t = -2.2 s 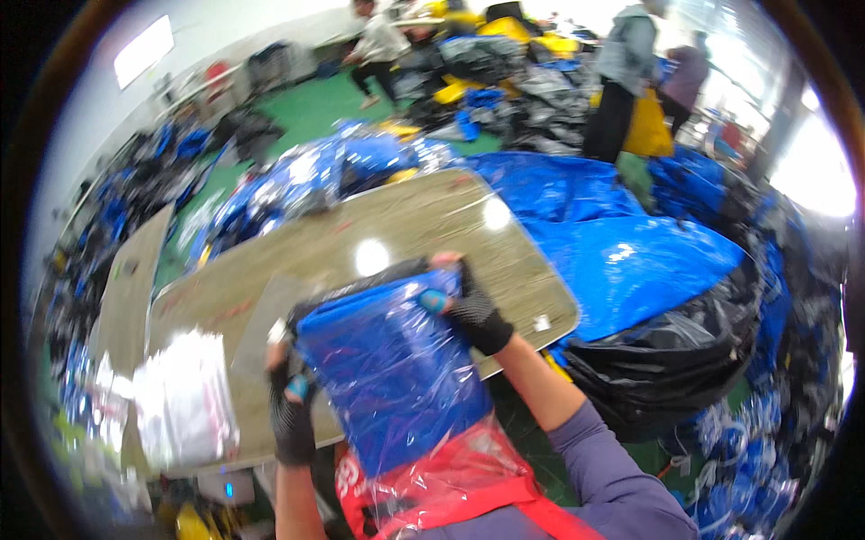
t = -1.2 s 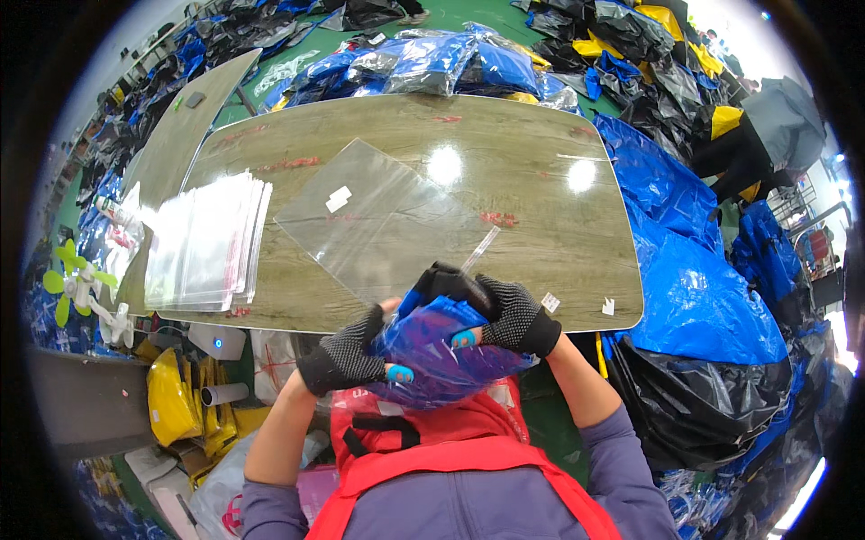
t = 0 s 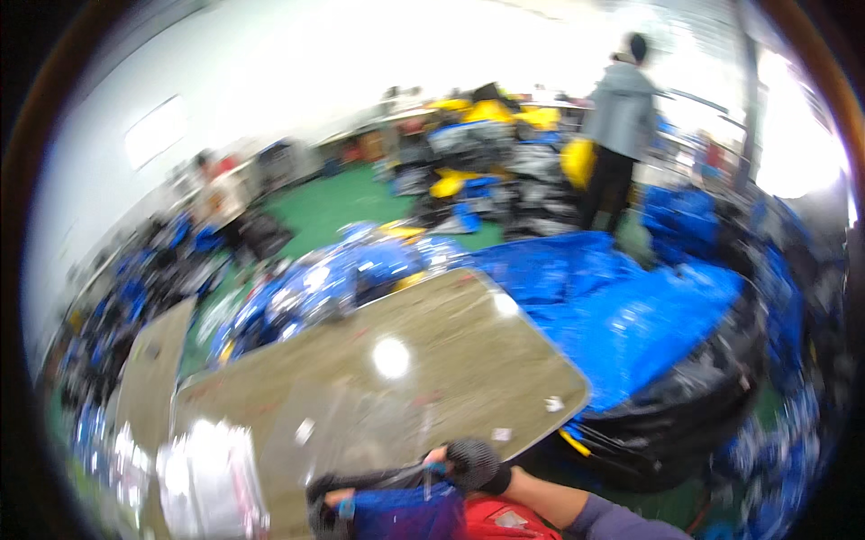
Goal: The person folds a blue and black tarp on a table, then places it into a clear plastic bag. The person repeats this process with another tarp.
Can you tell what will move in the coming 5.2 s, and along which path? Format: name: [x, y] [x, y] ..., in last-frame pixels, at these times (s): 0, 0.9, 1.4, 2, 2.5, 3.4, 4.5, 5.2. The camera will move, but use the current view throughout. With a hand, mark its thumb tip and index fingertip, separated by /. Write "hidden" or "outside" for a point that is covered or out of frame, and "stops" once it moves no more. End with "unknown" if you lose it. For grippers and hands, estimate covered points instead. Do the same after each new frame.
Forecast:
folded blue and black tarp: [395, 510] [406, 492] [415, 510] [381, 492] [324, 436] [404, 512] stops
clear plastic bag: [397, 516] [404, 487] [411, 501] [380, 482] [318, 412] [394, 496] [387, 497] [396, 510]
thin adhesive backing strip: hidden hidden hidden hidden hidden [321, 446] [416, 267] hidden
left hand: [353, 499]/[352, 487] [341, 442]/[336, 420] [351, 490]/[341, 470] [290, 484]/[307, 475] [204, 427]/[222, 414] [312, 449]/[320, 444] [301, 455]/[311, 448] [316, 528]/[322, 525]
right hand: [439, 466]/[432, 462] [367, 395]/[359, 390] [433, 470]/[414, 428] [432, 425]/[417, 423] [399, 326]/[381, 326] [332, 443]/[327, 436] [417, 254]/[420, 252] [469, 470]/[436, 475]

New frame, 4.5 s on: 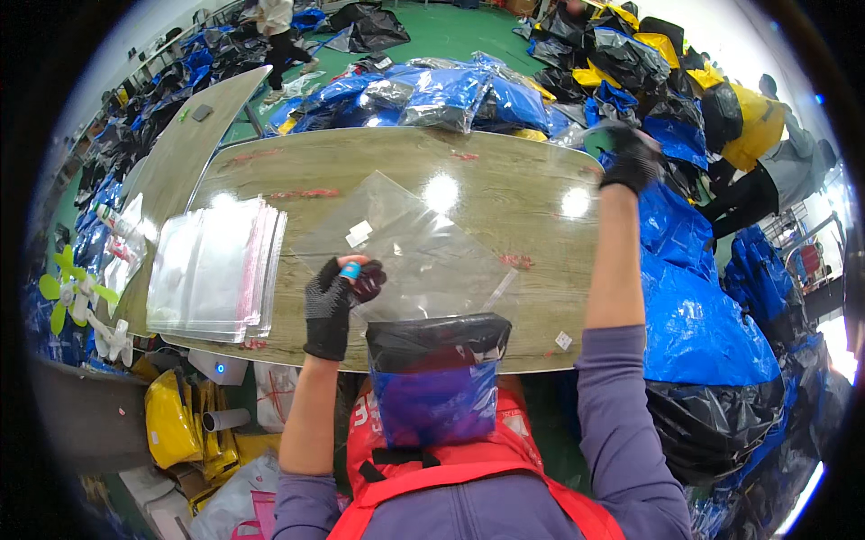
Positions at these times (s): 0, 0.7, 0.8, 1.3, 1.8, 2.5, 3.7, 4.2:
folded blue and black tarp: [435, 379] [435, 383] [437, 382] [431, 281] [518, 102] stops
clear plastic bag: [435, 358] [436, 377] [438, 377] [429, 267] [518, 102] stops
blue and black tarp with straps: [705, 344] [705, 344] [705, 344] [705, 344] [705, 353] [710, 357] [493, 300] [467, 278]
clear plastic bag: hidden hidden hidden hidden [348, 238] [376, 251] hidden hidden
left hand: [353, 267]/[367, 262] [327, 363]/[336, 361] [325, 342]/[331, 330] [348, 227]/[356, 211] [331, 244]/[324, 217] [401, 311]/[394, 269] [277, 236]/[261, 211] [528, 297]/[542, 272]
right hand: [603, 121]/[605, 121] [526, 364]/[499, 356] [530, 358]/[504, 342] [559, 287]/[557, 266] [637, 321]/[638, 324] [691, 379]/[692, 375] [620, 297]/[632, 304] [564, 275]/[578, 285]

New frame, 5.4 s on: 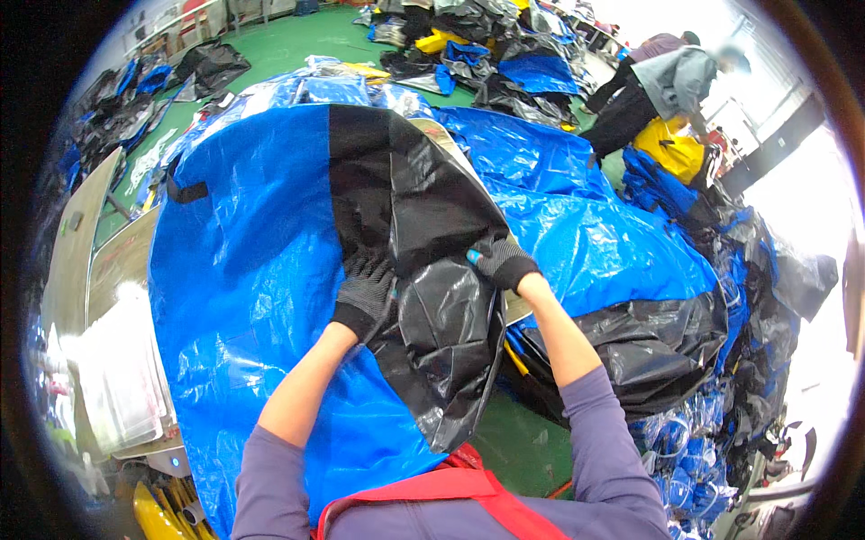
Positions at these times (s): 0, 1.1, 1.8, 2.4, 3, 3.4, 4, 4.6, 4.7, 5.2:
blue and black tarp with straps: [322, 290] [366, 302] [323, 309] [308, 312] [327, 306] [315, 299] [313, 320] [330, 340] [311, 305] [318, 317]
left hand: [389, 290]/[395, 266] [451, 335]/[456, 303] [203, 494]/[202, 478] [421, 435]/[438, 405] [248, 254]/[232, 231] [367, 292]/[371, 255] [140, 259]/[127, 246] [141, 239]/[139, 225] [121, 250]/[113, 239] [369, 269]/[369, 239]
right hand: [471, 249]/[482, 245] [551, 304]/[573, 311] [469, 261]/[481, 215] [397, 233]/[414, 202] [388, 243]/[395, 208] [376, 168]/[378, 140] [393, 274]/[357, 269] [409, 252]/[393, 220] [433, 206]/[428, 181] [409, 229]/[411, 225]

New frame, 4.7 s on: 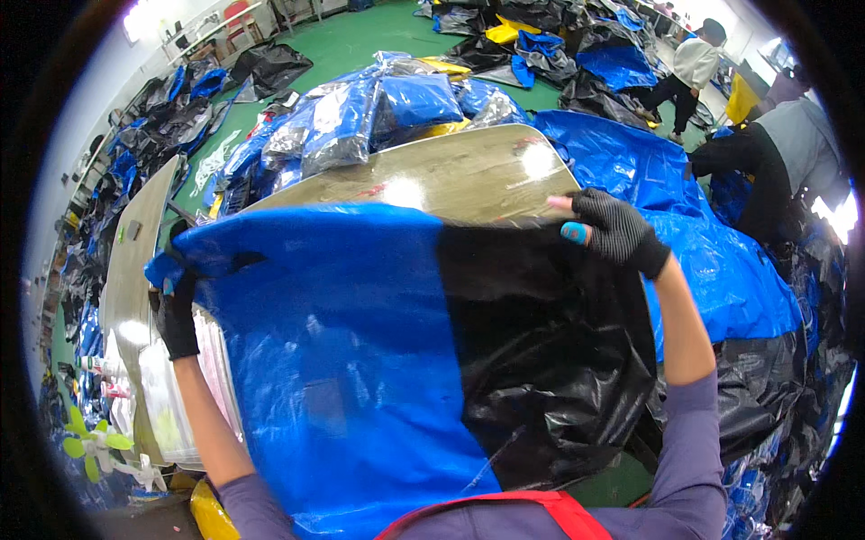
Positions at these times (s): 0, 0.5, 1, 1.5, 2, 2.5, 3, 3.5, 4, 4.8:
blue and black tarp with straps: [412, 358] [415, 359] [414, 342] [408, 336] [399, 344] [429, 392] [433, 389] [430, 390] [432, 381] [445, 374]
left hand: [183, 283]/[172, 269] [473, 307]/[472, 270] [487, 324]/[487, 274] [470, 313]/[472, 273] [425, 313]/[412, 267] [202, 314]/[206, 303] [336, 350]/[312, 312] [277, 305]/[271, 284] [275, 290]/[263, 267] [532, 403]/[560, 380]
right hand: [555, 252]/[545, 216] [519, 266]/[520, 258] [542, 226]/[556, 194] [505, 253]/[501, 219] [453, 201]/[457, 172] [501, 359]/[483, 352] [513, 328]/[511, 277] [533, 284]/[544, 249] [531, 268]/[533, 238] [559, 403]/[562, 386]

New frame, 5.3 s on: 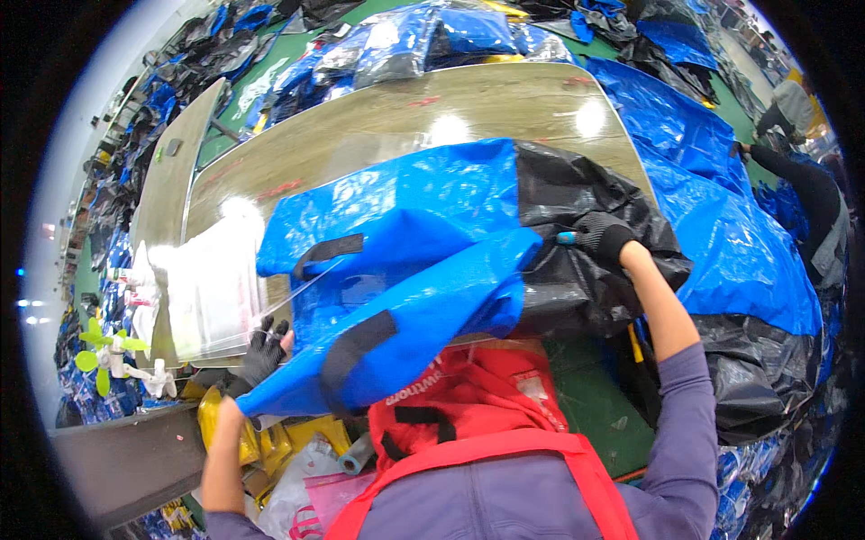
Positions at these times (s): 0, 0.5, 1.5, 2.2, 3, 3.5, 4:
blue and black tarp with straps: [459, 263] [444, 278] [493, 280] [466, 265] [440, 262] [453, 274] [471, 267]
left hand: [296, 343]/[295, 322] [260, 361]/[268, 348] [513, 287]/[526, 255] [338, 315]/[352, 312] [247, 292]/[256, 303] [484, 283]/[488, 237] [550, 292]/[536, 230]
right hand: [560, 241]/[580, 241] [555, 240]/[575, 240] [584, 355]/[584, 304] [536, 202]/[557, 187] [551, 205]/[575, 209] [554, 230]/[572, 214] [648, 279]/[669, 268]

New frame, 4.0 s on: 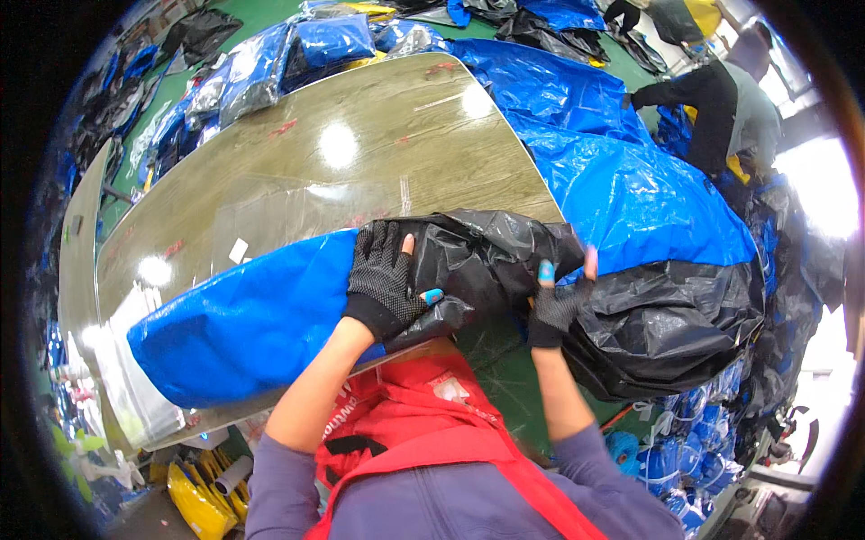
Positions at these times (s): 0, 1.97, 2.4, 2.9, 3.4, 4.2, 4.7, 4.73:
blue and black tarp with straps: [351, 290] [283, 335] [353, 298] [353, 303] [457, 294] [467, 321] [457, 317] [460, 317]
clear plastic bag: [291, 223] [291, 223] [291, 223] [291, 223] [291, 223] [297, 279] stops
left hand: [439, 295]/[410, 235] [166, 378]/[175, 340] [416, 290]/[412, 242] [277, 283]/[257, 273] [481, 342]/[464, 281] [378, 281]/[361, 249] [351, 318]/[332, 307] [351, 318]/[332, 307]
right hand: [542, 256]/[563, 239] [318, 376]/[297, 357] [330, 391]/[316, 374] [395, 367]/[393, 292] [506, 303]/[489, 283] [520, 321]/[509, 300] [516, 299]/[502, 281] [515, 296]/[503, 280]

